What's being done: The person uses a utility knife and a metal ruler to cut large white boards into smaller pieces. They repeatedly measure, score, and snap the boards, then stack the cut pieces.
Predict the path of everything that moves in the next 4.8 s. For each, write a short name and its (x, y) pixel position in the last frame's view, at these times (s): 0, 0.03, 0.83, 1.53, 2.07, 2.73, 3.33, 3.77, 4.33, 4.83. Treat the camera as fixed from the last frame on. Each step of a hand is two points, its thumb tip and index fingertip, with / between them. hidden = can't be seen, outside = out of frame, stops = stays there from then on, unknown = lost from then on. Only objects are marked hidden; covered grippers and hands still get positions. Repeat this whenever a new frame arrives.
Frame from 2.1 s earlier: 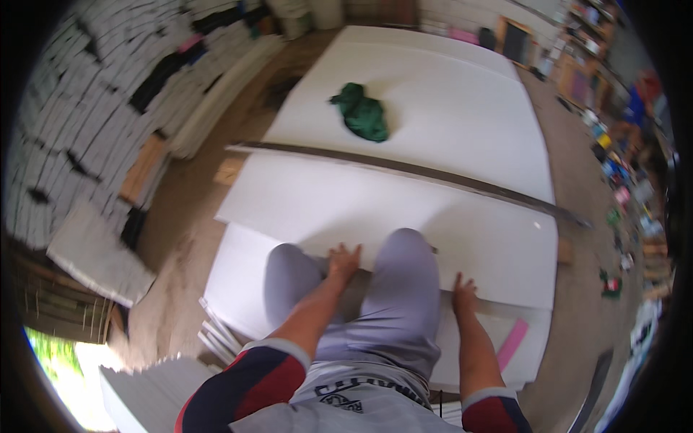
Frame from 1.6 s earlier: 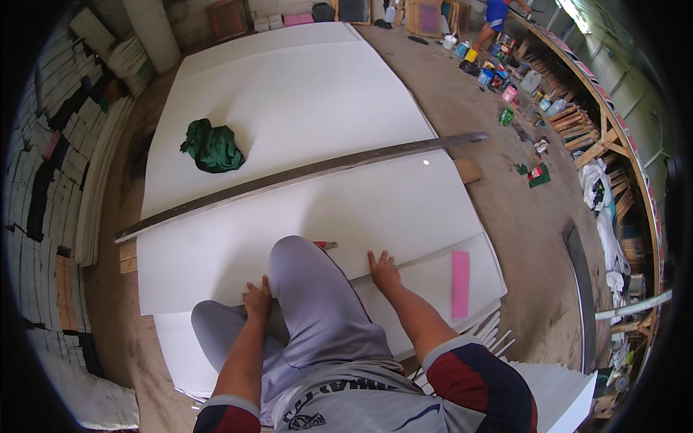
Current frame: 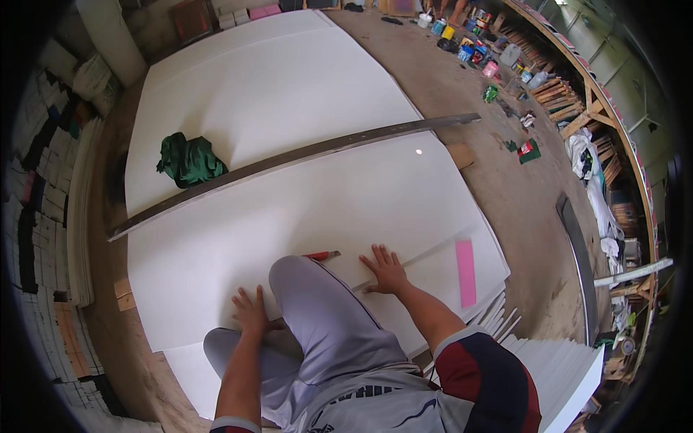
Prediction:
pink rectangular template: (466, 273) (466, 273) (466, 273) (466, 273) (453, 253) (303, 202) (227, 225) (168, 283) (148, 315) (148, 320)
red utility knife: (321, 255) (321, 255) (321, 255) (321, 255) (321, 255) (329, 250) (291, 194) (174, 233) (143, 275) (142, 281)
large white board: (287, 168) (288, 166) (300, 152) (283, 151) stops
left hand: (282, 320)/(256, 281) (284, 324)/(258, 285) (270, 308)/(253, 294) (339, 246)/(332, 232) (392, 270)/(385, 257) (290, 244)/(284, 228) (237, 259)/(230, 243) (188, 304)/(182, 295) (171, 337)/(171, 343) (175, 339)/(176, 345)
right hand: (364, 273)/(361, 248) (368, 277)/(364, 253) (374, 262)/(362, 249) (435, 277)/(453, 264) (434, 267)/(457, 256) (314, 249)/(318, 241) (288, 199)/(296, 183) (180, 236)/(180, 221) (154, 283)/(156, 271) (153, 285)/(156, 274)

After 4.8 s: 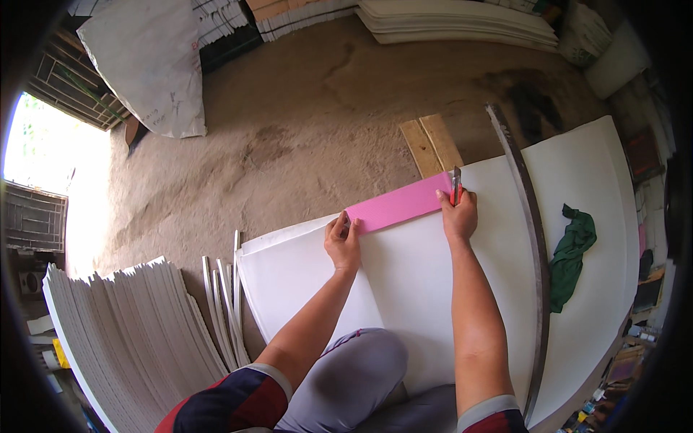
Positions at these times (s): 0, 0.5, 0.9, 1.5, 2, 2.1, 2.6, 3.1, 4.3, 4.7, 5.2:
pink rectangular template: (398, 204) (398, 203) (401, 203) (395, 202) (397, 201) (397, 201) (400, 202) (424, 263) outside outside outside
red utility knife: (456, 192) (454, 193) (451, 192) (478, 191) (454, 188) (454, 188) (455, 188) (515, 321) outside outside outside
left hand: (357, 218)/(344, 211) (353, 218)/(344, 211) (362, 210)/(350, 193) (426, 197)/(421, 176) (425, 195)/(419, 175) (425, 196)/(419, 175) (426, 195)/(420, 176) (433, 248)/(430, 227) (490, 412)/(493, 398) (495, 412)/(498, 403) outside
right hand: (439, 192)/(453, 197) (437, 193)/(449, 198) (435, 193)/(447, 199) (458, 191)/(467, 196) (457, 202)/(452, 180) (457, 203)/(451, 180) (456, 200)/(453, 184) (503, 312)/(506, 313) outside outside outside

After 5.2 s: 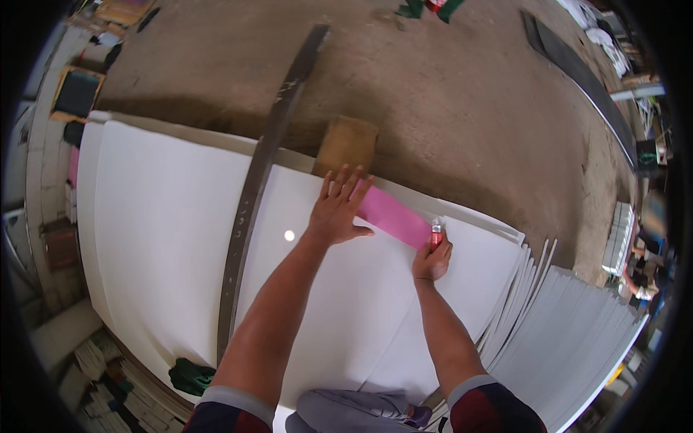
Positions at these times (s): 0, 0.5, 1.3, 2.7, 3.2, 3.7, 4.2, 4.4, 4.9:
red utility knife: (436, 236) (429, 242) (423, 238) (428, 235) (435, 222) (421, 247) (344, 201) (345, 198) (344, 195)
left hand: (368, 229)/(367, 180) (362, 229)/(356, 185) (360, 230)/(354, 189) (356, 234)/(352, 193) (361, 208)/(357, 183) (370, 200)/(385, 175) (369, 195)/(383, 173) stops
right hand: (430, 240)/(443, 230) (423, 243)/(436, 242) (413, 240)/(438, 234) (421, 232)/(434, 235) (429, 223)/(436, 228) (405, 250)/(413, 253) (330, 223)/(347, 199) (333, 219)/(350, 196) (330, 212)/(351, 195)

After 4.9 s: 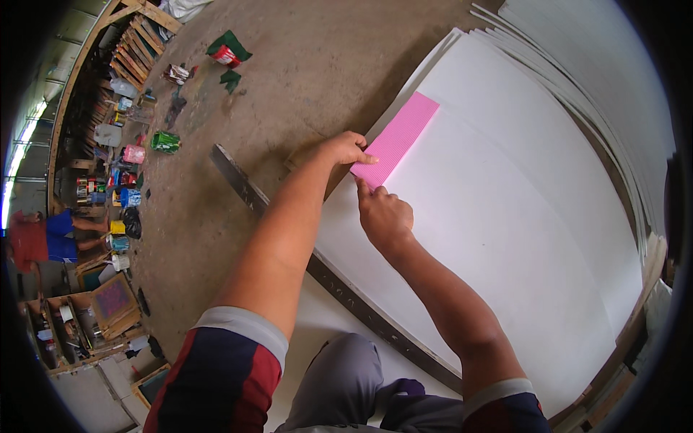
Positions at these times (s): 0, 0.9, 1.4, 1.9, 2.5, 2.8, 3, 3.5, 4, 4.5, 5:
pink rectangular template: (395, 140) (490, 114) (509, 106) stops
red utility knife: (362, 185) (504, 143) (505, 280) (466, 366) (506, 352) (526, 334) (525, 343) (528, 350) (525, 356) (523, 358) (516, 349)
long metal ruler: (344, 297) (344, 297) (344, 297) (440, 326) (475, 307) (492, 293) (476, 295) (455, 289) (445, 290) (443, 292) (467, 315)
left hand: (376, 163)/(363, 145) (420, 259)/(403, 217) (419, 264)/(410, 227) (400, 335)/(423, 306) (421, 298)/(441, 281) (441, 287)/(464, 267) (442, 297)/(470, 272) (460, 309)/(479, 280) (458, 308)/(473, 285) (447, 308)/(468, 286) (433, 297)/(462, 279)
right hand: (372, 205)/(364, 179) (490, 143)/(483, 146) (500, 291)/(505, 291) (459, 375)/(477, 368) (501, 359)/(519, 354) (522, 344)/(536, 337) (517, 350)/(536, 338) (523, 356)/(540, 345) (523, 359)/(539, 348) (521, 362)/(536, 351) (511, 353)/(530, 344)

